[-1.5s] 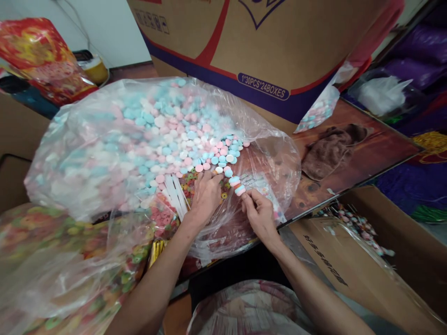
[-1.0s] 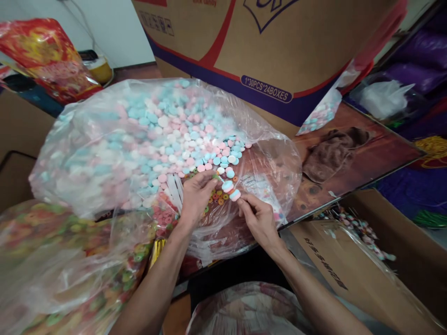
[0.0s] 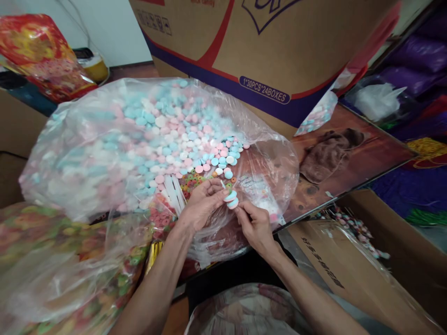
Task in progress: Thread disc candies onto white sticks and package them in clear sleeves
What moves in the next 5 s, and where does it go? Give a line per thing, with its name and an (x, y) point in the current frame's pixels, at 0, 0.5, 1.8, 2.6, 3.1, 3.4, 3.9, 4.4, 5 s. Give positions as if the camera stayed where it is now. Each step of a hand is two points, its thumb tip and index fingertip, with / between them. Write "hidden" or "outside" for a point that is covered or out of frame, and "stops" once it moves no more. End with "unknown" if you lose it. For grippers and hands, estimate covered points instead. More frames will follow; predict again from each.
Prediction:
white candy stick: (233, 202) (254, 187) (254, 189) (239, 208) (236, 205) (236, 203) (236, 203) (233, 199) (315, 173)
green ring candy: (228, 192) (249, 173) (247, 173) (228, 197) (228, 195) (227, 194) (228, 193) (227, 190) (310, 162)
blue and white disc candy: hidden hidden (236, 193) (220, 187) (224, 189) (224, 190) (227, 190) (224, 186) (309, 158)
left hand: (231, 188)/(223, 183) (229, 172)/(234, 169) (232, 194)/(239, 191) (224, 190)/(222, 184) (222, 193)/(227, 184) (221, 193)/(228, 183) (224, 191)/(230, 184) (222, 187)/(222, 180) (226, 189)/(223, 184)
right hand: (237, 207)/(235, 215) (258, 192)/(258, 206) (258, 194)/(257, 207) (248, 215)/(244, 221) (245, 213)/(246, 225) (242, 210)/(243, 223) (241, 209)/(242, 222) (241, 208)/(236, 218) (318, 182)/(309, 186)

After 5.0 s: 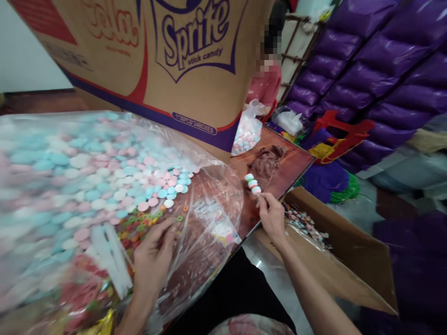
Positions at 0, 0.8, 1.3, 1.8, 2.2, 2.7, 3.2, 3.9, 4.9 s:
white candy stick: hidden hidden hidden (173, 231) (208, 230) (203, 234) (193, 235) (184, 238) (208, 232)
green ring candy: (251, 181) (245, 173) stops
blue and white disc candy: (249, 177) (243, 171) stops
pale disc candy: hidden hidden hidden hidden hidden (177, 201) (169, 214) (169, 221) (200, 221)
left hand: (176, 227)/(175, 220) (182, 236)/(187, 227) (182, 239)/(191, 225) unknown
right hand: (260, 196)/(256, 201) (166, 230)/(162, 238) (107, 258)/(105, 258) (165, 226)/(161, 223) (203, 225)/(207, 234) (200, 230)/(198, 232) (191, 233)/(196, 244) (185, 239)/(177, 240) (203, 224)/(204, 236)

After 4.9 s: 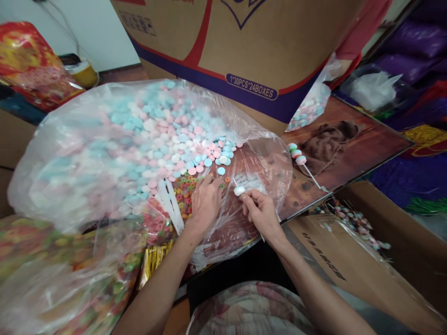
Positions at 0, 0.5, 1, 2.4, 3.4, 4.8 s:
white candy stick: (247, 202) (246, 202) (237, 199) (245, 188) (245, 186) (237, 194)
pale disc candy: (240, 191) (239, 190) (232, 192) (243, 184) (242, 180) (236, 192)
orange ring candy: hidden hidden (222, 179) (241, 179) (241, 175) hidden
blue and white disc candy: hidden hidden hidden hidden (228, 163) (234, 186)
left hand: (219, 187)/(226, 182) (226, 181)/(230, 183) (227, 182)/(225, 180) (222, 160)/(226, 156) (227, 167)/(231, 161) (228, 189)/(238, 181)
right hand: (242, 194)/(243, 204) (242, 195)/(242, 204) (237, 200)/(232, 203) (247, 189)/(245, 200) (247, 190)/(241, 189) (237, 194)/(239, 206)

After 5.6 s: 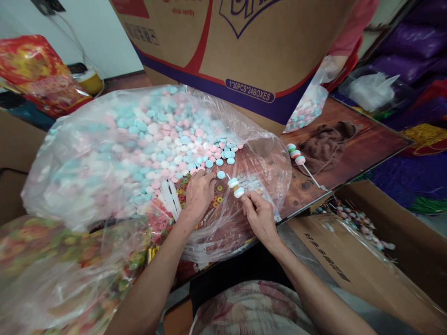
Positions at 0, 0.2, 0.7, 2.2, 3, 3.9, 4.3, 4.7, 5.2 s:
white candy stick: (239, 192) (238, 192) (239, 192) (239, 192) (237, 195) (236, 193) (236, 193) (236, 194) (227, 205)
pale disc candy: (239, 192) (238, 192) (239, 192) (239, 192) (237, 195) (236, 193) (236, 193) (236, 194) (228, 205)
orange ring candy: (236, 188) (235, 188) (236, 187) (236, 187) (234, 190) (234, 189) (234, 188) (233, 189) (224, 201)
blue and white disc candy: (233, 182) (232, 183) (233, 183) (233, 182) (230, 185) (230, 183) (230, 183) (230, 184) (219, 196)
yellow ring candy: hidden hidden hidden hidden hidden hidden hidden (218, 196) (209, 187)
left hand: (213, 182)/(217, 179) (216, 185)/(221, 184) (219, 186)/(225, 187) (221, 189)/(221, 188) unknown
right hand: (243, 196)/(244, 208) (243, 196)/(243, 208) (242, 197)/(244, 209) (242, 196)/(244, 209) (241, 200)/(243, 212) (241, 197)/(243, 210) (241, 198)/(243, 209) (241, 199)/(243, 210) (233, 211)/(232, 220)

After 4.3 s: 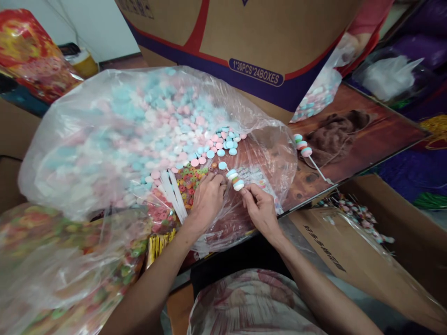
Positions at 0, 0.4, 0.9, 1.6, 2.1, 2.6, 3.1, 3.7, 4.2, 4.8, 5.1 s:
white candy stick: (238, 184) (238, 185) (229, 197) (227, 197) (246, 181) (245, 183) (252, 179) (251, 179) (250, 179) (227, 193) (226, 193)
pale disc candy: (238, 184) (238, 185) (229, 197) (228, 198) (246, 182) (245, 183) (252, 179) (251, 179) (249, 180) (229, 195) (228, 195)
orange ring candy: (235, 180) (235, 180) (225, 192) (225, 193) (244, 177) (242, 178) (251, 174) (250, 174) (248, 175) (224, 190) (224, 190)
blue and white disc candy: (232, 174) (232, 175) (221, 187) (222, 189) (242, 172) (240, 172) (250, 168) (248, 169) (246, 170) (220, 186) (220, 185)
yellow ring candy: hidden (219, 187) (209, 177) (218, 184) (240, 167) (237, 166) (247, 162) (246, 162) (244, 163) (214, 181) (215, 181)
blue and white disc candy: (222, 166) (222, 166) (222, 166) (222, 166) (222, 164) (227, 161) (230, 175) (234, 179) (234, 183) (207, 173) (208, 175)
left hand: (222, 185)/(226, 187) (218, 188)/(223, 187) (215, 179)/(212, 175) (220, 178)/(211, 175) (223, 164)/(226, 162) (224, 159)/(230, 159) (232, 171)/(232, 172) (233, 177)/(235, 181) (232, 186)/(237, 181) (211, 173)/(207, 166) (211, 176)/(208, 169)
right hand: (243, 189)/(244, 201) (243, 190)/(244, 202) (234, 202)/(233, 211) (232, 202)/(231, 212) (250, 187)/(250, 201) (249, 187)/(248, 200) (255, 183)/(255, 197) (254, 184)/(254, 198) (254, 184)/(253, 198) (234, 198)/(233, 208) (232, 198)/(235, 210)

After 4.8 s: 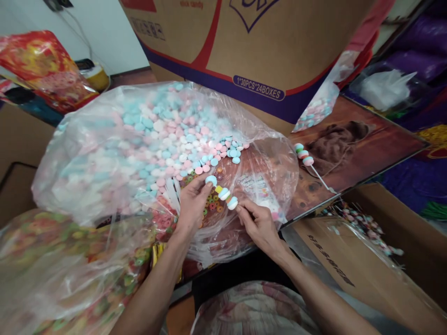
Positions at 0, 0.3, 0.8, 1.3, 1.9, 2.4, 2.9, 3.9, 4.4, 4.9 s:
white candy stick: (230, 201) (230, 201) (232, 199) (233, 200) (285, 182) (289, 170) (294, 175) stops
white candy stick: hidden hidden hidden hidden hidden hidden hidden (240, 201) (244, 207) (244, 214)
pale disc candy: (233, 203) (232, 203) (234, 202) (234, 201) (285, 183) (288, 170) stops
orange ring candy: (228, 198) (228, 198) (231, 197) (231, 197) (286, 178) hidden hidden hidden hidden hidden
blue and white disc candy: (224, 194) (224, 193) (227, 192) (229, 194) (278, 174) (284, 163) stops
yellow ring candy: (219, 189) (219, 189) (224, 189) (227, 191) (279, 167) hidden hidden hidden hidden hidden
blue and white disc candy: (211, 181) (213, 183) (222, 184) (226, 187) (273, 163) (281, 157) stops
left hand: (215, 182)/(212, 174) (215, 184)/(213, 178) (219, 187)/(223, 180) (225, 190)/(227, 183) (223, 186)/(221, 180) (208, 187)/(213, 182) (167, 184)/(168, 177) (195, 172)/(200, 169) (212, 164)/(218, 163) (217, 170)/(216, 162)
right hand: (238, 207)/(237, 217) (236, 206)/(239, 219) (238, 205)/(238, 216) (237, 203)/(239, 214) (297, 192)/(288, 195) (296, 178)/(293, 171) (180, 211)/(175, 204) (236, 201)/(240, 216) (240, 198)/(234, 189) (238, 199)/(230, 200)

